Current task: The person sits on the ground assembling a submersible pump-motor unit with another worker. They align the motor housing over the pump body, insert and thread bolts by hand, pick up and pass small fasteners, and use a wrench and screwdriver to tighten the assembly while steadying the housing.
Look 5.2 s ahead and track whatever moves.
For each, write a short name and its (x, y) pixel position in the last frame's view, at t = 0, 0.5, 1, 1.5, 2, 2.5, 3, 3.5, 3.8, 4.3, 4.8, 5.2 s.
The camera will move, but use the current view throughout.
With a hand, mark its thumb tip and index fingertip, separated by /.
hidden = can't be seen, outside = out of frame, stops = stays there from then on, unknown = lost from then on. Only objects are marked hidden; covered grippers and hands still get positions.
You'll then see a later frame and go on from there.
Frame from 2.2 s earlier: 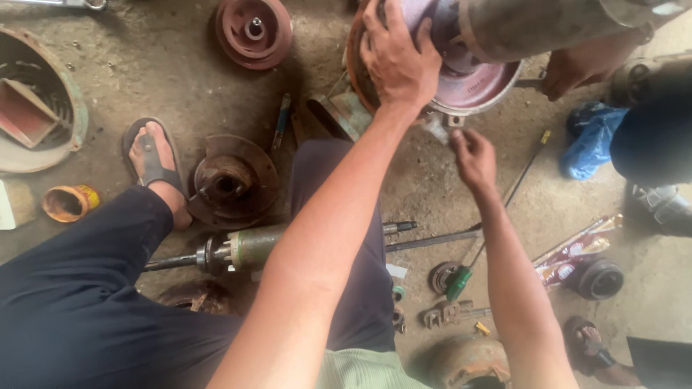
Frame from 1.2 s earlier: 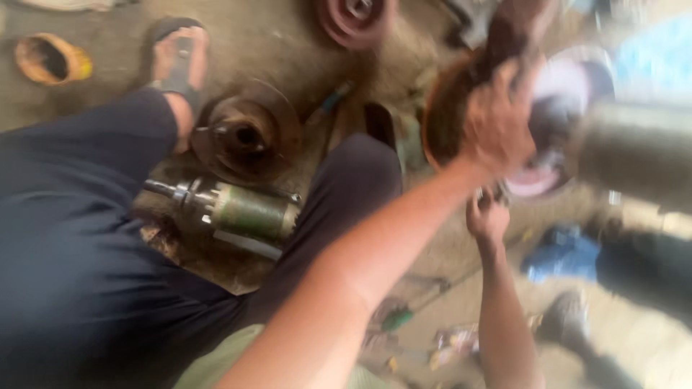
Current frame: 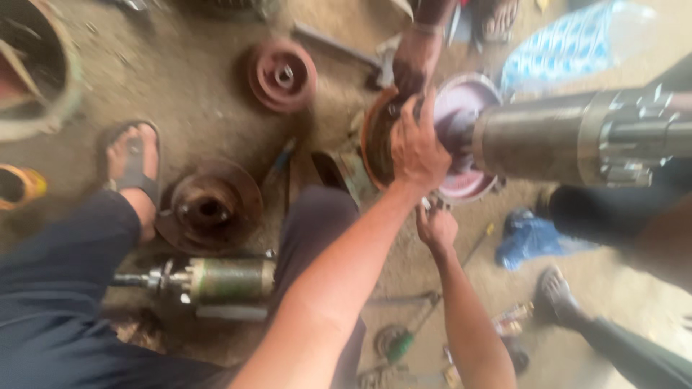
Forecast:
right hand: (417, 201)/(429, 195) (424, 209)/(431, 223) (419, 208)/(420, 213) (413, 208)/(420, 217) (422, 202)/(424, 195) (448, 189)/(451, 179) (424, 198)/(433, 199) (424, 205)/(430, 201) (429, 207)/(433, 207) (427, 206)/(431, 206) (423, 205)/(431, 196) (421, 204)/(430, 193)

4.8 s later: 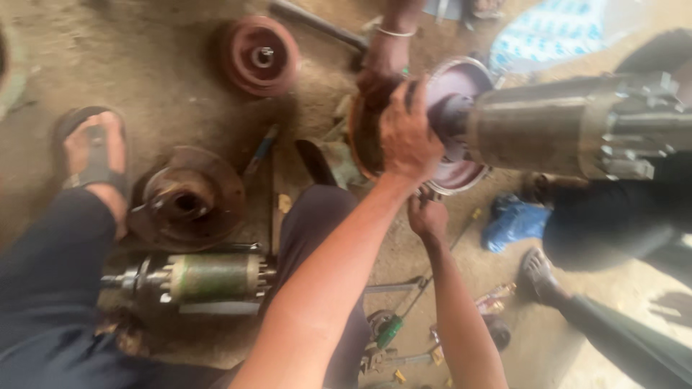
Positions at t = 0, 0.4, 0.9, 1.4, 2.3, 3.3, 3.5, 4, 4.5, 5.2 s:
right hand: (411, 192)/(419, 182) (409, 191)/(418, 180) (413, 191)/(419, 182) (413, 189)/(417, 191) (412, 190)/(418, 192) (411, 190)/(418, 186) (412, 190)/(418, 186) (412, 190)/(419, 183) (408, 189)/(416, 181) (398, 187)/(403, 201)

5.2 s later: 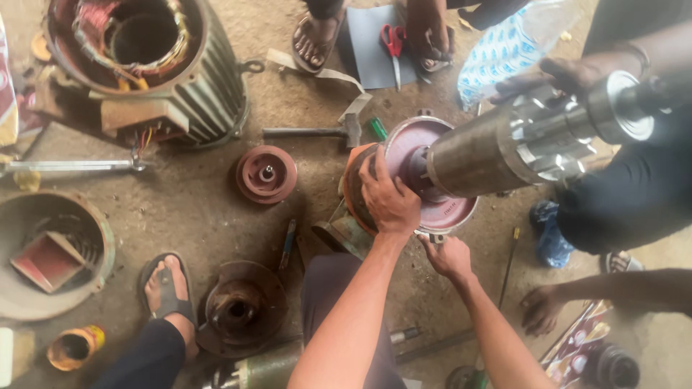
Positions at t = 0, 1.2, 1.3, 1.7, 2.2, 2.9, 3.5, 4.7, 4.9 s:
small silver open-ended wrench: (436, 239) (408, 243) (407, 241) (405, 239) (408, 243) (405, 244) (416, 243) (413, 253) (416, 254)
right hand: (419, 236)/(431, 246) (392, 243)/(386, 243) (391, 240)/(384, 241) (385, 239)/(388, 234) (380, 243)/(385, 243) (378, 250)/(391, 247) (399, 265)/(404, 260) (398, 269)/(398, 263) (398, 267)/(398, 261)

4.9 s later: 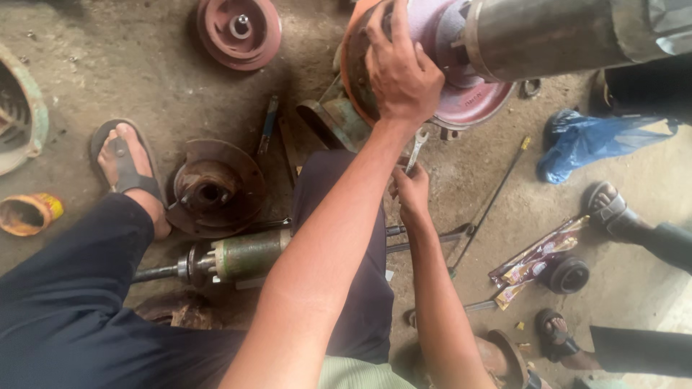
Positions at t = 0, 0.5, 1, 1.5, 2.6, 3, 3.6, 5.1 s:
small silver open-ended wrench: (415, 152) (416, 141) (434, 132) (447, 150) (420, 164) stops
left hand: (416, 44)/outside (414, 44)/outside (417, 46)/outside (418, 48)/outside (417, 49)/outside (417, 51)/outside (421, 49)/outside (277, 22)/(277, 13)
right hand: (392, 165)/(393, 159) (394, 153)/(399, 148) (431, 144)/(440, 143) (435, 154)/(451, 147) (417, 120)/(418, 111) (417, 118)/(419, 111) (424, 119)/(427, 117) (425, 189)/(438, 182)

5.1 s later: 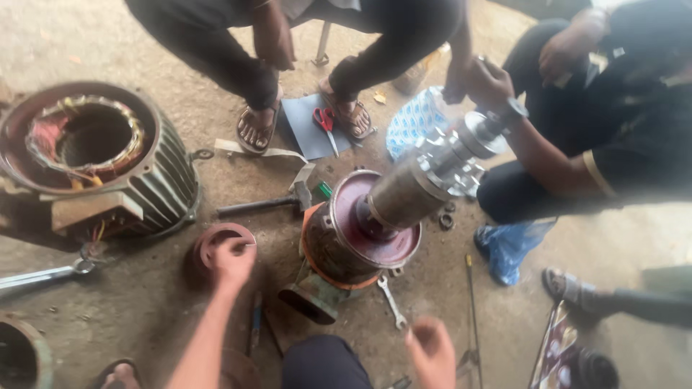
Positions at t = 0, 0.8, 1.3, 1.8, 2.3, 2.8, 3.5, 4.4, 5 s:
left hand: (254, 240)/(252, 234) (399, 259)/(405, 269) (398, 280)/(403, 288) (414, 289)/(413, 286) (273, 167)/(268, 159) (367, 237)/(329, 202) (358, 261)/(329, 210) (358, 263)/(327, 211) (358, 262)/(316, 210)
right hand: (405, 325)/(412, 314) (486, 316)/(488, 307) (441, 336)/(442, 329) (432, 300)/(417, 298) (398, 332)/(398, 325) (407, 316)/(406, 315) (378, 341)/(394, 314) (371, 348)/(389, 322) (370, 348)/(386, 324)

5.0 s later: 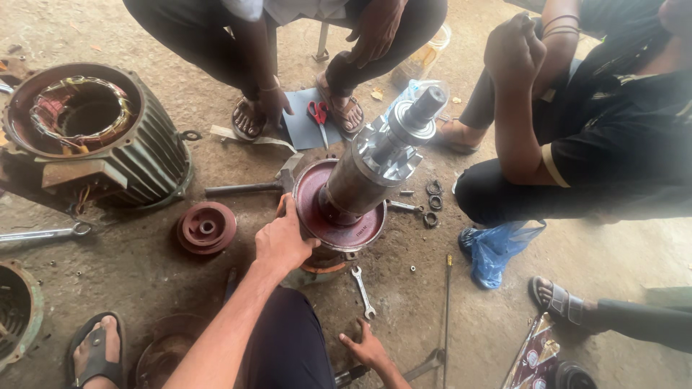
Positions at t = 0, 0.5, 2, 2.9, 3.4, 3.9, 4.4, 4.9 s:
left hand: (316, 244)/(281, 192) (316, 244)/(281, 192) (315, 243)/(278, 193) (556, 163)/(549, 77) (433, 48)/outside (189, 282)/(184, 234) (168, 290)/(146, 280) (139, 341)/(122, 346)
right hand: (337, 333)/(359, 314) (335, 333)/(354, 313) (385, 189)/(362, 169) (365, 212)/(367, 192) (327, 315)/(339, 307) (329, 323)/(340, 313) (342, 328)/(335, 325) (340, 324)/(336, 321)

